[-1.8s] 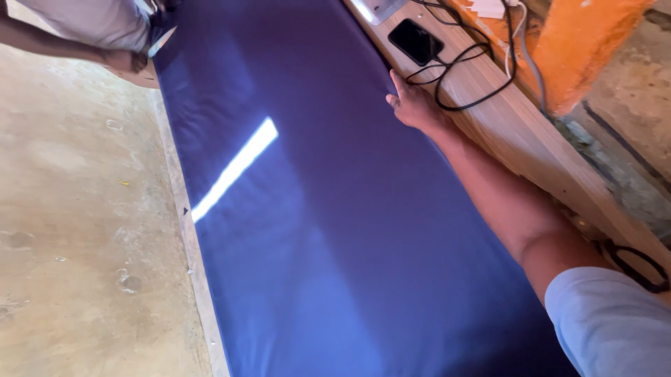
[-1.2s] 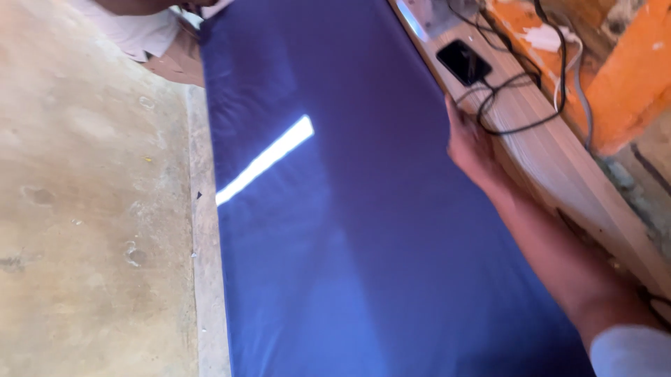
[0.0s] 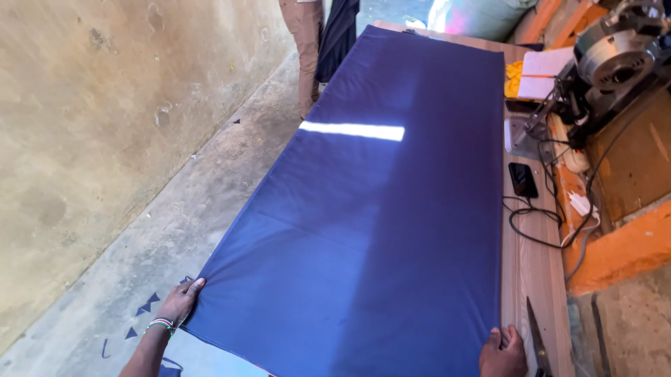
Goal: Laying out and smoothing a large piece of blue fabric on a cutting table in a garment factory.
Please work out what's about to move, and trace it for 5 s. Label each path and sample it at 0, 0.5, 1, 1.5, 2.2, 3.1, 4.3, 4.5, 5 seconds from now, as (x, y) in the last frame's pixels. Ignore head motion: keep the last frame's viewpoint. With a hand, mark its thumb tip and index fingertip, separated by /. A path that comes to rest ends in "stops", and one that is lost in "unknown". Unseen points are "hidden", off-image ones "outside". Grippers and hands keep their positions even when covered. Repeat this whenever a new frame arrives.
navy blue fabric sheet: (390, 168) (381, 175) (367, 170) (369, 174) (378, 179) (363, 183) stops
navy blue fabric sheet: hidden hidden hidden hidden hidden (208, 46) (213, 190) (223, 205) (117, 187)
left hand: (202, 279)/(202, 290) (205, 281)/(209, 284) (188, 281)/(210, 276) (191, 280)/(211, 275) (198, 294)/(202, 282) (186, 282)/(202, 281) (127, 288)/(144, 289) (69, 278)/(79, 286) outside
right hand: (495, 331)/(511, 326) (400, 297)/(412, 283) (207, 310)/(223, 290) (245, 336)/(264, 323) (273, 334)/(291, 317) (255, 325)/(275, 306) (181, 277)/(184, 269) (223, 276)/(228, 267) (226, 366)/(233, 357)

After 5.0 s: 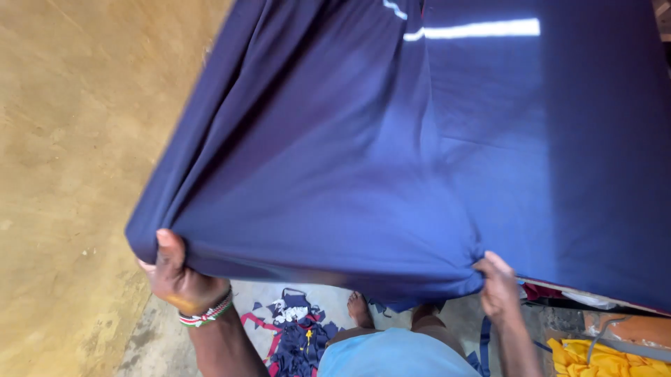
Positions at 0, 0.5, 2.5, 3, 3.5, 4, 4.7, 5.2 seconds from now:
navy blue fabric sheet: (325, 115) (360, 123) (329, 81) (364, 92) (354, 92) (380, 116) (375, 126) (353, 114)
left hand: (169, 233)/(160, 216) (246, 206)/(240, 216) (299, 211)/(310, 206) (321, 184)/(319, 184) (364, 188)/(357, 181) (336, 226)/(334, 222) (245, 194)/(245, 206) (336, 239)/(341, 232)
right hand: (473, 262)/(473, 255) (462, 243)/(452, 237) (342, 215)/(346, 204) (380, 205)/(379, 208) (350, 228)/(359, 225) (415, 269)/(422, 272) (497, 255)/(503, 250) (374, 293)/(376, 295)

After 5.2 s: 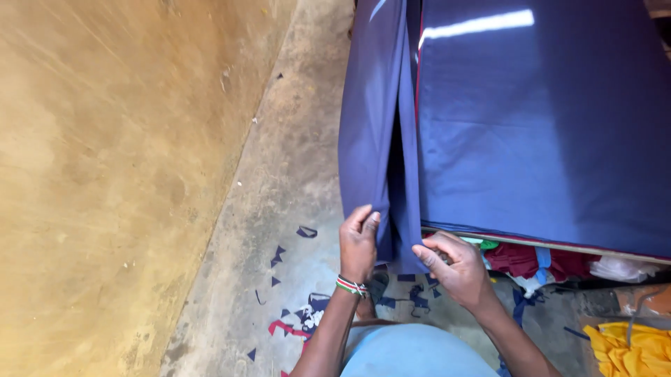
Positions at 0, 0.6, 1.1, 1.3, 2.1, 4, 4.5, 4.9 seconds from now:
navy blue fabric sheet: (380, 105) (439, 124) (448, 143) (419, 131) (405, 111) (221, 46) (207, 34) (397, 46)
left hand: (375, 212)/(380, 205) (415, 236)/(418, 236) (244, 237)/(247, 242) (376, 228)/(381, 231) (390, 204)/(390, 197) unknown
right hand: (417, 249)/(419, 252) (451, 251)/(450, 251) (601, 231)/(606, 232) (459, 247)/(457, 245) (408, 221)/(407, 216) (344, 182)/(317, 183) (370, 195)/(370, 196) (578, 190)/(582, 188)

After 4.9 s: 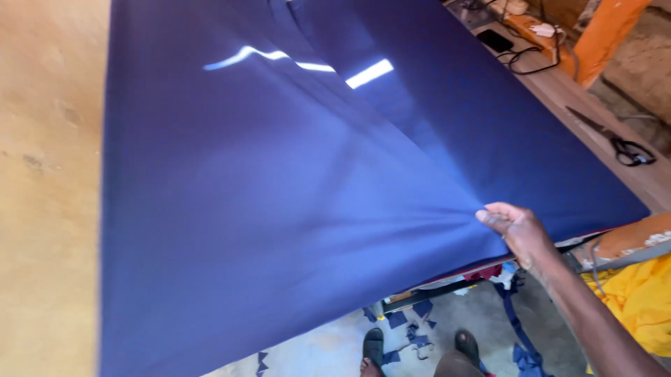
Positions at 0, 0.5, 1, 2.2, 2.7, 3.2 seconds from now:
navy blue fabric sheet: (267, 147) (411, 117) (444, 116) (470, 180) (471, 185) (441, 163)
right hand: (478, 217)/(482, 210) (587, 174)/(592, 174) (609, 173)/(613, 175) (627, 205)/(638, 204) (627, 206)/(637, 207) (630, 208)/(638, 210)

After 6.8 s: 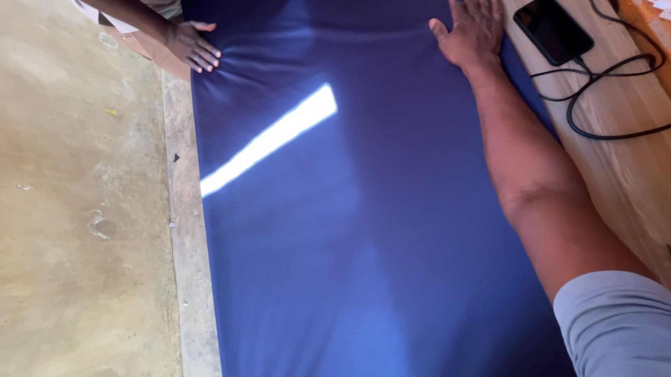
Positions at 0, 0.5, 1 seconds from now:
navy blue fabric sheet: (356, 157) (370, 161) (382, 241)
right hand: (432, 23)/outside (487, 171)/(500, 133) outside

